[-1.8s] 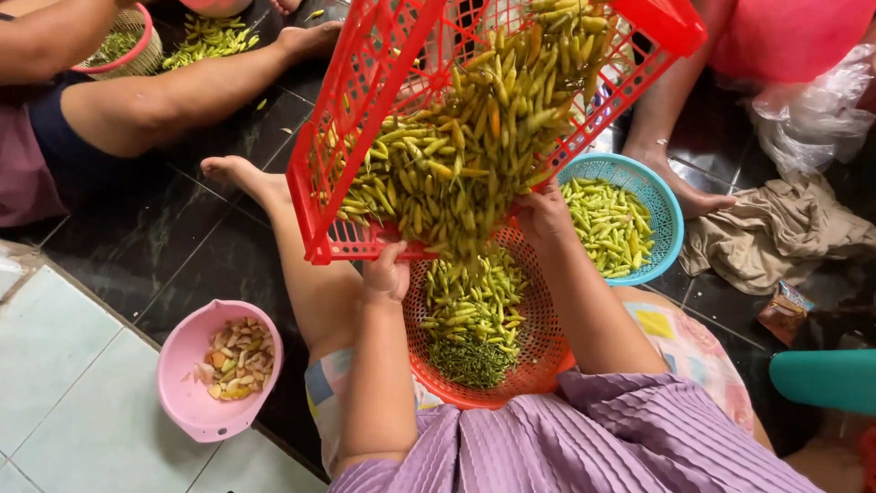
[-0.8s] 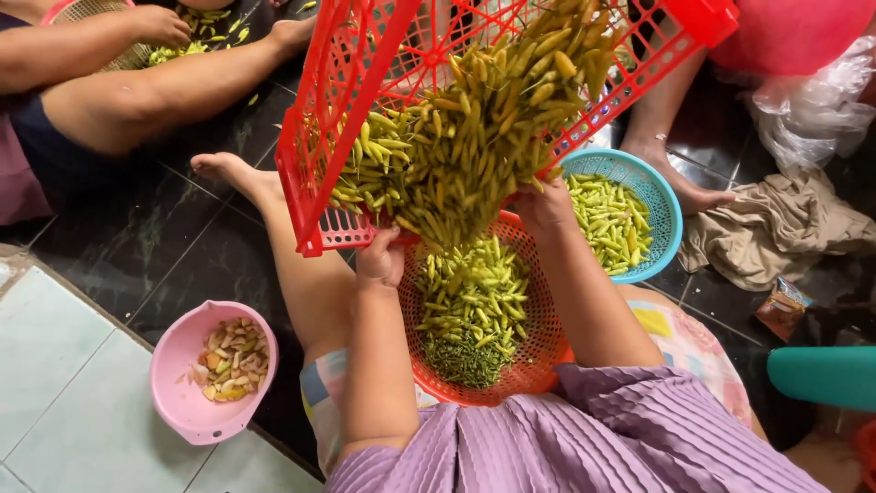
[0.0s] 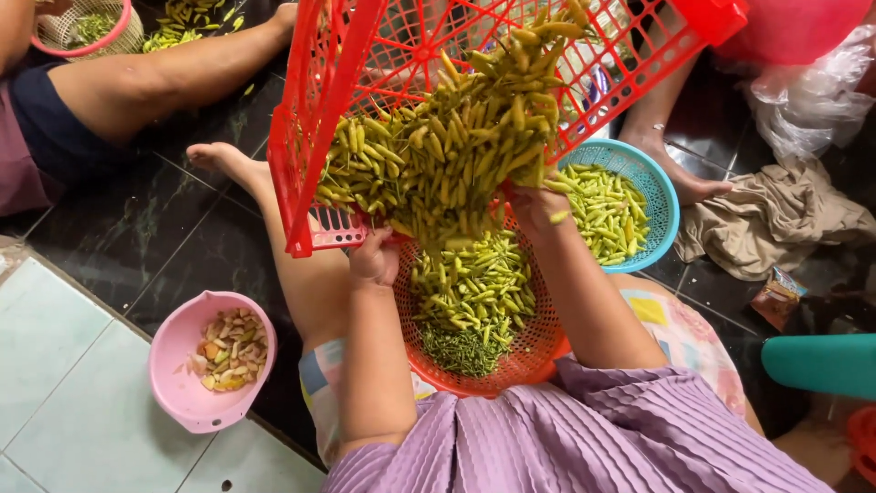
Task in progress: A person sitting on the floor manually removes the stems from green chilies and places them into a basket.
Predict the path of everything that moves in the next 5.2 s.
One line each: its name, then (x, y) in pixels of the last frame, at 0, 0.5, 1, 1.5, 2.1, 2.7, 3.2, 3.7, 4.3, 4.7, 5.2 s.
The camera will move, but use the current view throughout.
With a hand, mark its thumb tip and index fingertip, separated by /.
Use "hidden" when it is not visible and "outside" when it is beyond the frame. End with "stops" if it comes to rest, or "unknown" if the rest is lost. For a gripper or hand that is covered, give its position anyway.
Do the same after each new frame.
red plastic crate: (454, 89) (442, 75) (402, 93) (384, 105) (319, 27) outside hidden hidden hidden hidden hidden
left hand: (391, 232)/(381, 210) (385, 230)/(359, 209) (391, 220)/(393, 217) (388, 228)/(383, 223) (343, 73)/(341, 82) outside (450, 249)/(453, 242) (407, 306)/(402, 293) (404, 306)/(400, 290) (421, 312)/(418, 299) (448, 327)/(436, 281)
right hand: (514, 189)/(526, 157) (512, 175)/(531, 124) (509, 88)/(508, 95) (497, 104)/(515, 69) (592, 215)/(580, 198) (598, 251)/(582, 241) (568, 265)/(557, 250) (655, 232)/(695, 222) (605, 235)/(614, 209) (469, 286)/(467, 281) (478, 323)/(451, 297)

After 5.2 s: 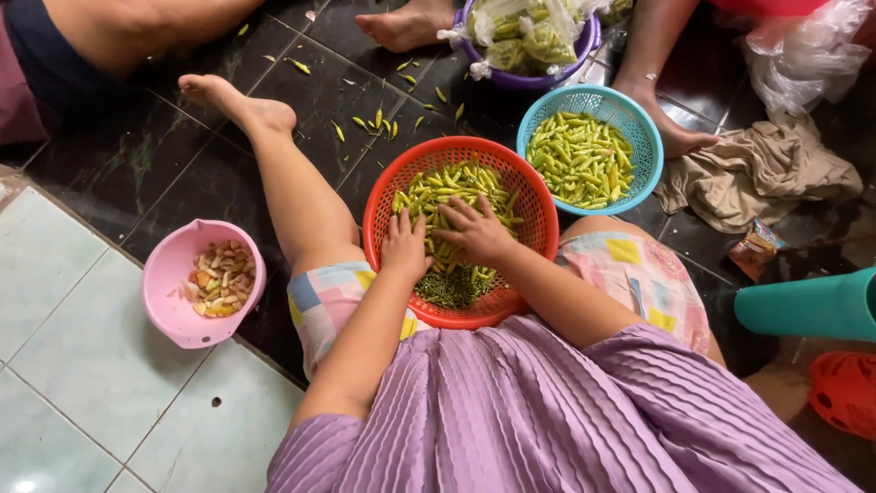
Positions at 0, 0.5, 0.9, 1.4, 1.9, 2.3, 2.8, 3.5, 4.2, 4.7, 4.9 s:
left hand: (429, 260)/(419, 216) (426, 234)/(417, 207) (439, 248)/(423, 204) (450, 251)/(446, 221) (449, 240)/(442, 217) (473, 273)/(474, 258) (466, 274)/(465, 264) (467, 273)/(465, 270) (461, 270)/(462, 261) (460, 267)/(459, 257) (465, 267)/(462, 248)
right hand: (459, 258)/(433, 230) (456, 255)/(431, 236) (484, 205)/(471, 186) (495, 201)/(487, 187) (498, 191)/(504, 184) (480, 266)/(485, 264) (476, 262)/(490, 267) (479, 260)/(495, 264) (473, 262)/(481, 267) (469, 265)/(460, 249) (474, 250)/(475, 244)

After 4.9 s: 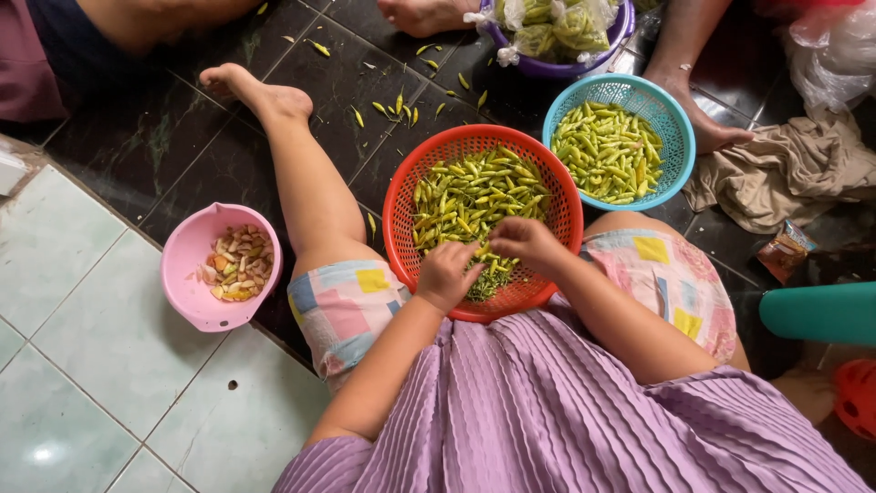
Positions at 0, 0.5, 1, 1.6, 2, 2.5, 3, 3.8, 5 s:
round orange basket: (482, 222) (482, 222) (482, 222) (482, 222) (482, 222) (482, 222) (482, 222) (482, 222) (505, 249)
green chili: (489, 244) (645, 183) hidden hidden hidden hidden hidden hidden hidden
green chili: hidden hidden hidden (555, 205) (504, 244) (522, 234) hidden hidden hidden
green chili: (371, 225) hidden hidden (388, 168) (489, 239) (488, 248) (481, 226) (472, 225) hidden
left hand: (481, 264)/(479, 245) (371, 212)/(373, 204) (370, 213)/(376, 210) (398, 187)/(397, 181) (492, 247)/(495, 245) (492, 256)/(490, 251) (479, 227)/(478, 222) (478, 223)/(479, 227) (423, 207)/(425, 179)
right hand: (491, 248)/(492, 241) (635, 168)/(675, 157) (608, 212)/(613, 205) (574, 216)/(575, 214) (513, 247)/(513, 247) (521, 239)/(527, 240) (480, 239)/(494, 236) (503, 220)/(515, 230) (515, 141)/(511, 117)

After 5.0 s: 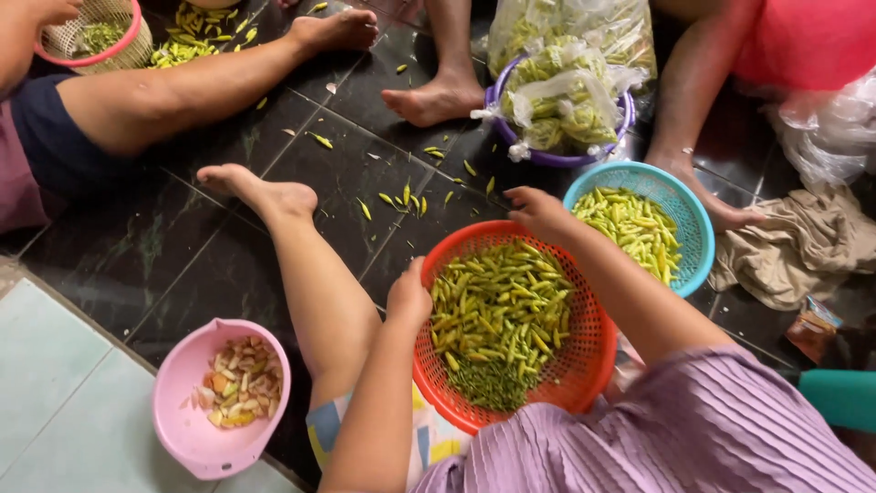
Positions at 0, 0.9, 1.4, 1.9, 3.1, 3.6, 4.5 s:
round orange basket: (512, 329) (491, 323) (508, 324) (501, 330) (507, 327) stops
left hand: (424, 290)/(425, 261) (421, 301)/(427, 268) (432, 307)/(429, 271) (428, 301)/(428, 273) (444, 297)/(429, 275) stops
right hand: (513, 218)/(507, 195) (402, 189)/(415, 177) (396, 211)/(398, 202) (422, 200)/(419, 191) (473, 194)/(470, 184) (454, 212)/(451, 209) (473, 248)/(467, 243)

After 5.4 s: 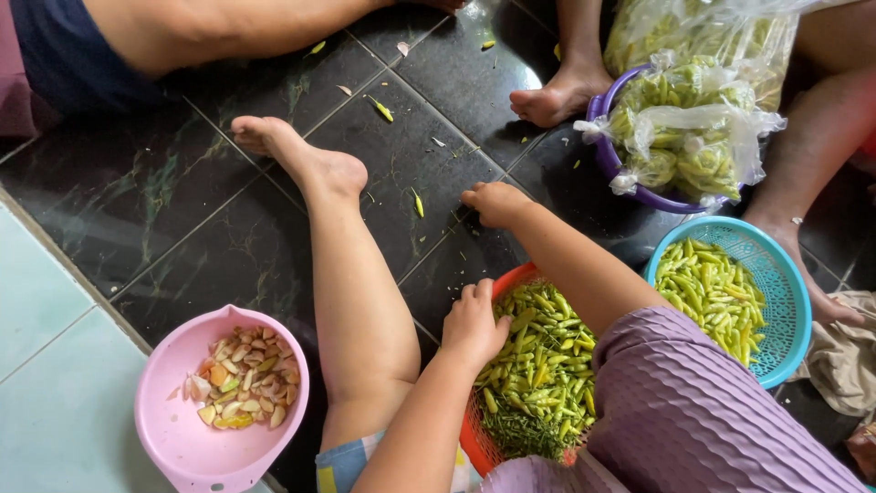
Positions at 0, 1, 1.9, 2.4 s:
round orange basket: (561, 377) (561, 370) (577, 367) (543, 329)
small handful of green chilies: (474, 205) (481, 187) hidden hidden
left hand: (504, 319)/(487, 292) (505, 316)/(488, 289) (489, 325)/(488, 305) (444, 310)/(443, 291)
right hand: (481, 211)/(472, 205) (478, 194)/(480, 185) (651, 294)/(654, 258) (647, 289)/(652, 255)

